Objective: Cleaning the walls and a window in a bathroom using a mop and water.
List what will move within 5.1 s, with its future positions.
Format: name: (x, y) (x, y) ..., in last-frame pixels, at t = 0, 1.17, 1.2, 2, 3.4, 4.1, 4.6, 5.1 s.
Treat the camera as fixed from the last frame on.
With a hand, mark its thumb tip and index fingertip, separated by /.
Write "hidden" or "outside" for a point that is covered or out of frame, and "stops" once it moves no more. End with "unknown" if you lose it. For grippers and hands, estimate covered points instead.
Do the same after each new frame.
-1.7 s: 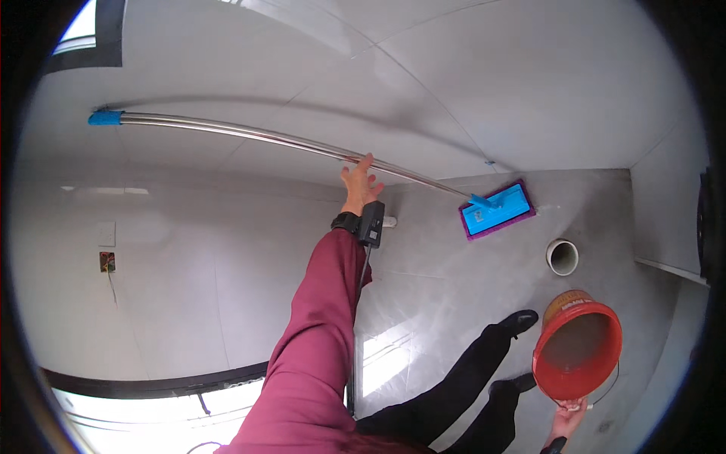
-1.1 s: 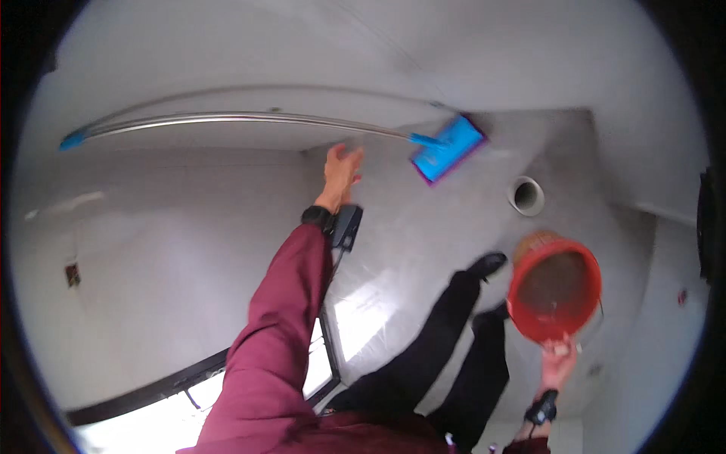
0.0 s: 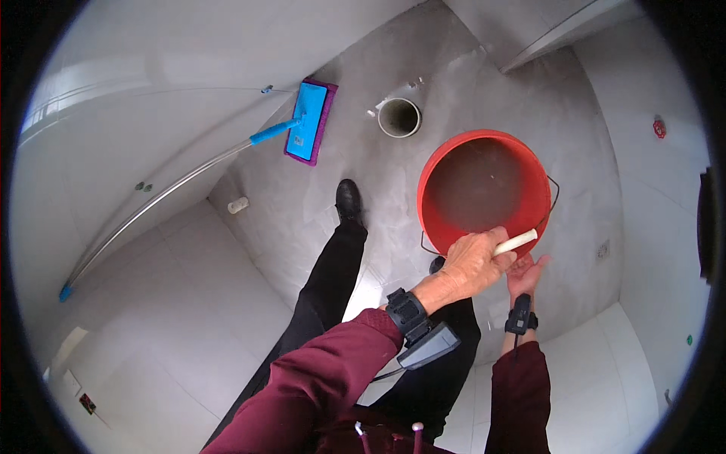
red bucket with yellow label: (484, 195) (438, 186) (439, 186) (436, 182) (448, 201) (446, 207) (443, 200) (433, 201)
left hand: (509, 256)/(500, 250) (461, 219)/(431, 231) (461, 219)/(432, 231) (457, 224)/(430, 235) (446, 229)/(429, 232) (440, 246)/(422, 243) (459, 277)/(442, 267) (448, 273)/(439, 258)
right hand: (546, 255)/(522, 244) (497, 236)/(474, 230) (497, 234)/(474, 228) (494, 227)/(473, 221) (517, 246)/(504, 238) (512, 259)/(500, 260) (505, 254)/(493, 257) (492, 262)/(476, 264)

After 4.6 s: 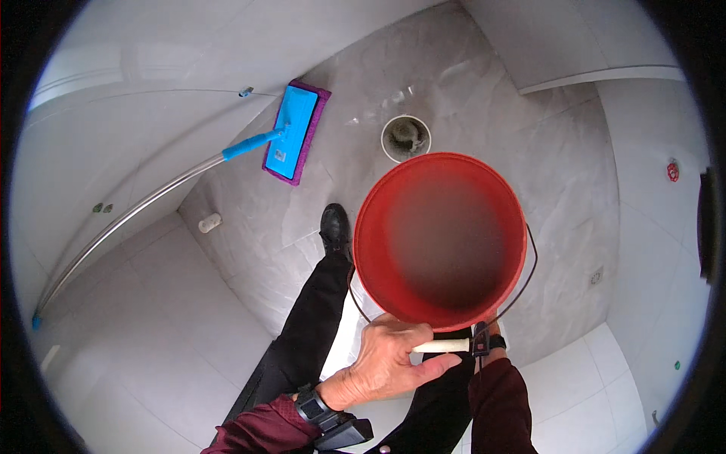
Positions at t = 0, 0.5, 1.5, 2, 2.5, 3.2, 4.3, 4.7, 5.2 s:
red bucket with yellow label: (439, 241) (427, 239) (420, 245) (422, 250) (418, 250) (416, 259) (432, 278) (426, 280) (420, 279)
left hand: (454, 361)/(435, 348) (440, 352)/(433, 335) (429, 355)/(422, 337) (432, 368)/(420, 355) (423, 360)/(415, 345) (417, 360)/(409, 345) (428, 358)/(408, 353) (431, 352)/(416, 344) (427, 341)/(408, 334)
right hand: (499, 293)/(485, 295) (483, 300)/(466, 300) (473, 310)/(455, 307) (472, 322)/(453, 316) (469, 327)/(449, 323) (466, 335)/(446, 329) (448, 335)/(427, 328) (450, 342)/(434, 332) (451, 343)/(434, 335)

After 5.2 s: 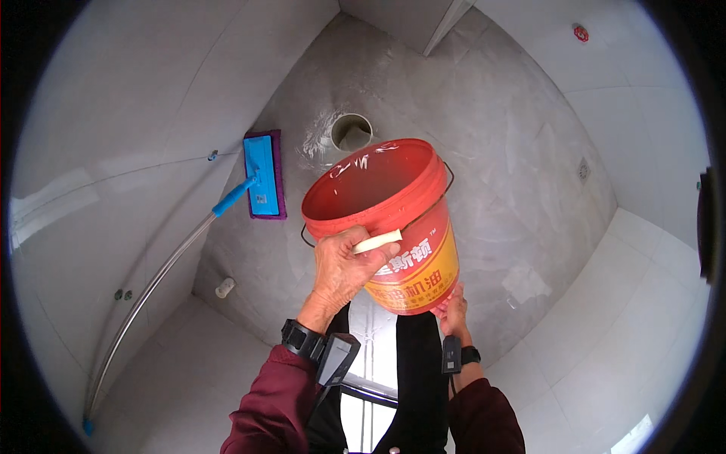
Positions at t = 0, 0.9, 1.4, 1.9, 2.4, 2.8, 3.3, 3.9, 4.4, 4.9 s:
red bucket with yellow label: (383, 224) (388, 228) (387, 229) (391, 208) (395, 210) (393, 212) (395, 211) (396, 217) (389, 224) (395, 212)
left hand: (392, 250)/(374, 255) (398, 253)/(382, 257) (399, 254)/(384, 257) (417, 287)/(403, 281) (417, 298)/(402, 293) (397, 240)/(382, 238) (395, 226)/(379, 230) (393, 234)/(385, 234) (390, 227)/(385, 228) (410, 253)/(398, 252)
right hand: (460, 283)/(443, 286) (464, 289)/(443, 292) (468, 290)/(447, 297) (463, 282)/(441, 285) (464, 269)/(442, 274) (465, 275)/(461, 283) (470, 274)/(471, 281) (480, 271)/(485, 281) (483, 272)/(489, 286) (480, 278)/(479, 282)

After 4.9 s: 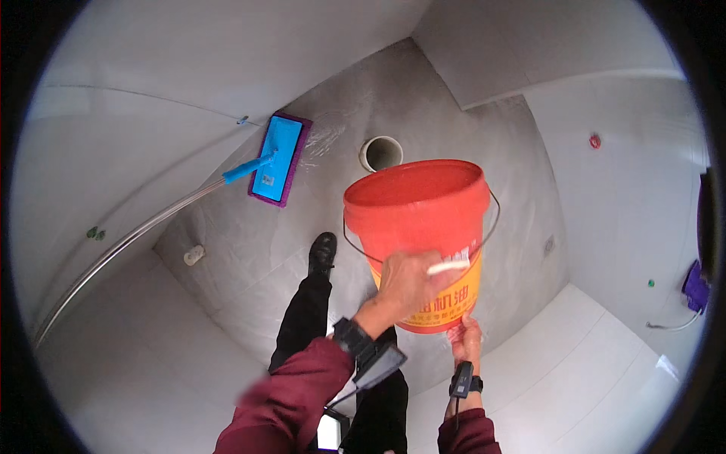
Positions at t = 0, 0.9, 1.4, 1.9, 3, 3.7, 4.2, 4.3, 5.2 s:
red bucket with yellow label: (419, 238) (522, 310) (470, 348) (459, 338) (494, 323) (493, 315) (472, 329) (470, 330) (479, 325)
left hand: (453, 276)/(437, 273) (527, 375)/(528, 365) (437, 355)/(439, 343) (415, 250)/(412, 242) (539, 175)/(535, 170) (520, 119)/(512, 112) (542, 122)/(545, 107) (545, 123)/(543, 109) (558, 126)/(548, 121)
right hand: (466, 313)/(463, 317) (550, 368)/(536, 351) (490, 366)/(490, 366) (466, 365)/(466, 365) (495, 353)/(488, 350) (492, 372)/(488, 369) (479, 391)/(479, 390) (478, 385)/(479, 384) (488, 378)/(487, 377)

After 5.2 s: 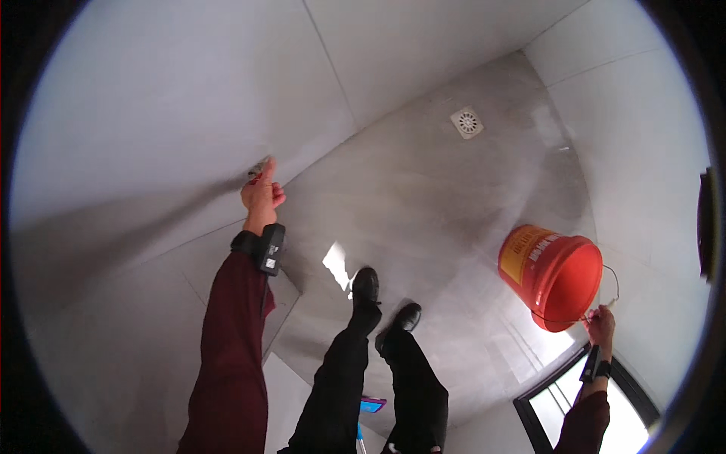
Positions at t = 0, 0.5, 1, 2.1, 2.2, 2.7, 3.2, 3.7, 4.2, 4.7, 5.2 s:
red bucket with yellow label: (551, 276) (549, 275) (536, 275) (560, 235) (561, 236) (554, 233) (546, 215) (543, 210) (554, 220) stops
red valve handle: (259, 178) (270, 183) (256, 191) (264, 212) (264, 212) (261, 222) (257, 259) (237, 301) stops
left hand: (271, 160)/(270, 176) (250, 175)/(261, 184) (245, 187)/(258, 190) (254, 210)/(265, 202) (251, 213)/(262, 205) (248, 221)/(259, 219) (243, 253)/(258, 247) (224, 292)/(242, 283) (286, 347)/(295, 350) (307, 403)/(308, 393) unknown
right hand: (603, 305)/(601, 309) (595, 307)/(592, 311) (578, 312)/(577, 315) (621, 268)/(623, 269) (614, 266)/(619, 267) (608, 250)/(608, 251) (624, 236)/(621, 231) (596, 237)/(595, 234) unknown

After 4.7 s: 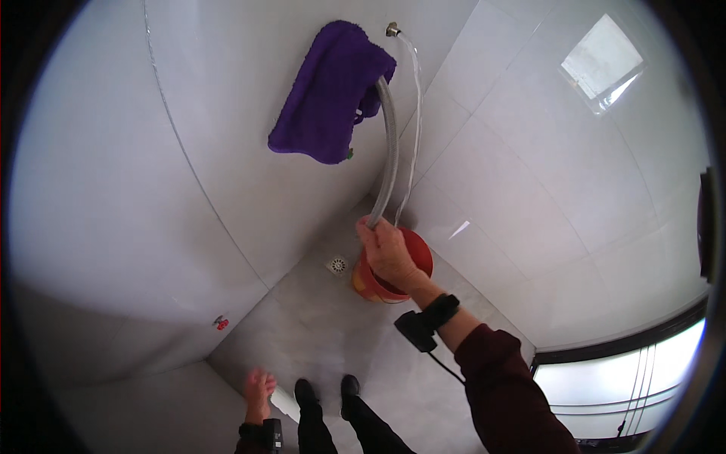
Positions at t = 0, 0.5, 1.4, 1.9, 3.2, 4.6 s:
flexible metal hose: (391, 168) (374, 169) (343, 175) (340, 138) (308, 102) (308, 102)
left hand: (263, 372)/(264, 372) (339, 247)/(331, 225) (247, 109)/(246, 108) (286, 61)/(271, 72) (222, 201)/(202, 174) outside
right hand: (364, 229)/(365, 225) (356, 226)/(360, 223) (310, 169)/(285, 173) (301, 143)/(284, 150) (410, 297)/(408, 306) (448, 432)/(452, 430)

